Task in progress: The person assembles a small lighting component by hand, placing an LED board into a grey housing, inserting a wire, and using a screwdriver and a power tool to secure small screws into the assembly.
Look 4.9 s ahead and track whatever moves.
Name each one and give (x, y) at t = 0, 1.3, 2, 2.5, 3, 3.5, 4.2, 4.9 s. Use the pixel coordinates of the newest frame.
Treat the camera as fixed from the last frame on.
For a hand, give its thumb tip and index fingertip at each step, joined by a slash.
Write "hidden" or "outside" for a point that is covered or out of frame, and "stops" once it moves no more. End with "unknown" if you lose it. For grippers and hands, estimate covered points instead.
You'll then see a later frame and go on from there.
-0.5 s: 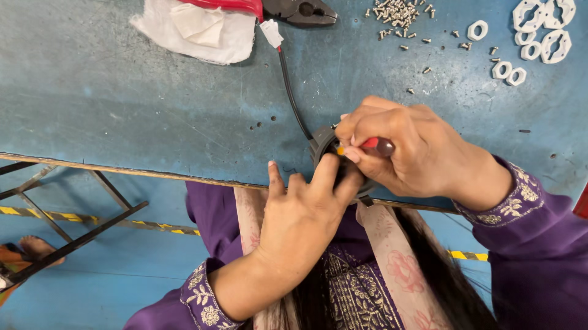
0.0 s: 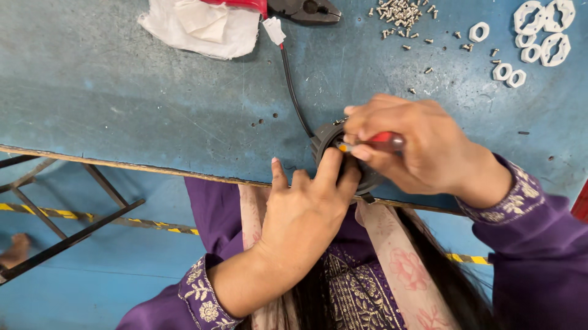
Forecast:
red-handled screwdriver: (375, 141) (420, 167) (417, 168) (442, 164) (428, 166) (429, 161) (426, 184) (412, 181)
round grey light housing with LED board and cable: (349, 160) (361, 165) (363, 162) (360, 159) (355, 156) (356, 159) (362, 171) (363, 167)
left hand: (336, 190)/(341, 163) (332, 175)/(332, 161) (327, 173)/(339, 165) (336, 175)/(338, 157) (336, 175)/(335, 162) (335, 187)/(336, 166) (347, 198)/(354, 148) (332, 183)/(334, 174)
right hand: (353, 148)/(367, 129) (407, 175)/(426, 157) (406, 181)/(421, 160) (444, 172)/(473, 154) (422, 177)/(435, 158) (435, 172)/(455, 152) (427, 197)/(448, 175) (403, 187)/(424, 173)

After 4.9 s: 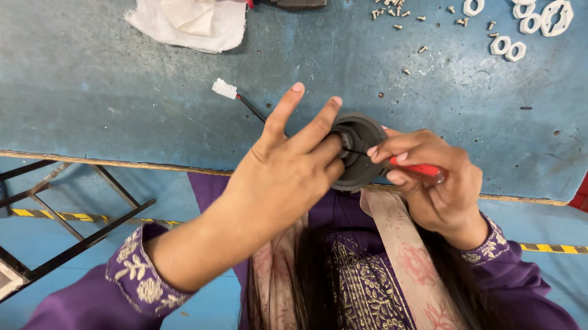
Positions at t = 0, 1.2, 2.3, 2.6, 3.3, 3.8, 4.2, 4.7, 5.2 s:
red-handled screwdriver: (397, 162) (399, 153) (442, 118) (404, 109) (398, 113) (397, 113) (400, 109) (392, 109) (389, 112)
left hand: (320, 169)/(322, 160) (326, 177)/(324, 162) (319, 168)/(326, 154) (322, 173)/(327, 153) (321, 167)/(328, 148) (319, 170)/(323, 161) (325, 169)/(327, 163) (323, 166)/(324, 160) (318, 162)/(324, 155)
right hand: (389, 169)/(408, 154) (399, 164)/(417, 149) (448, 121)/(479, 104) (406, 113)/(424, 109) (400, 120)/(421, 110) (399, 117)/(421, 108) (404, 115)/(424, 105) (394, 115)/(411, 107) (394, 121)/(411, 113)

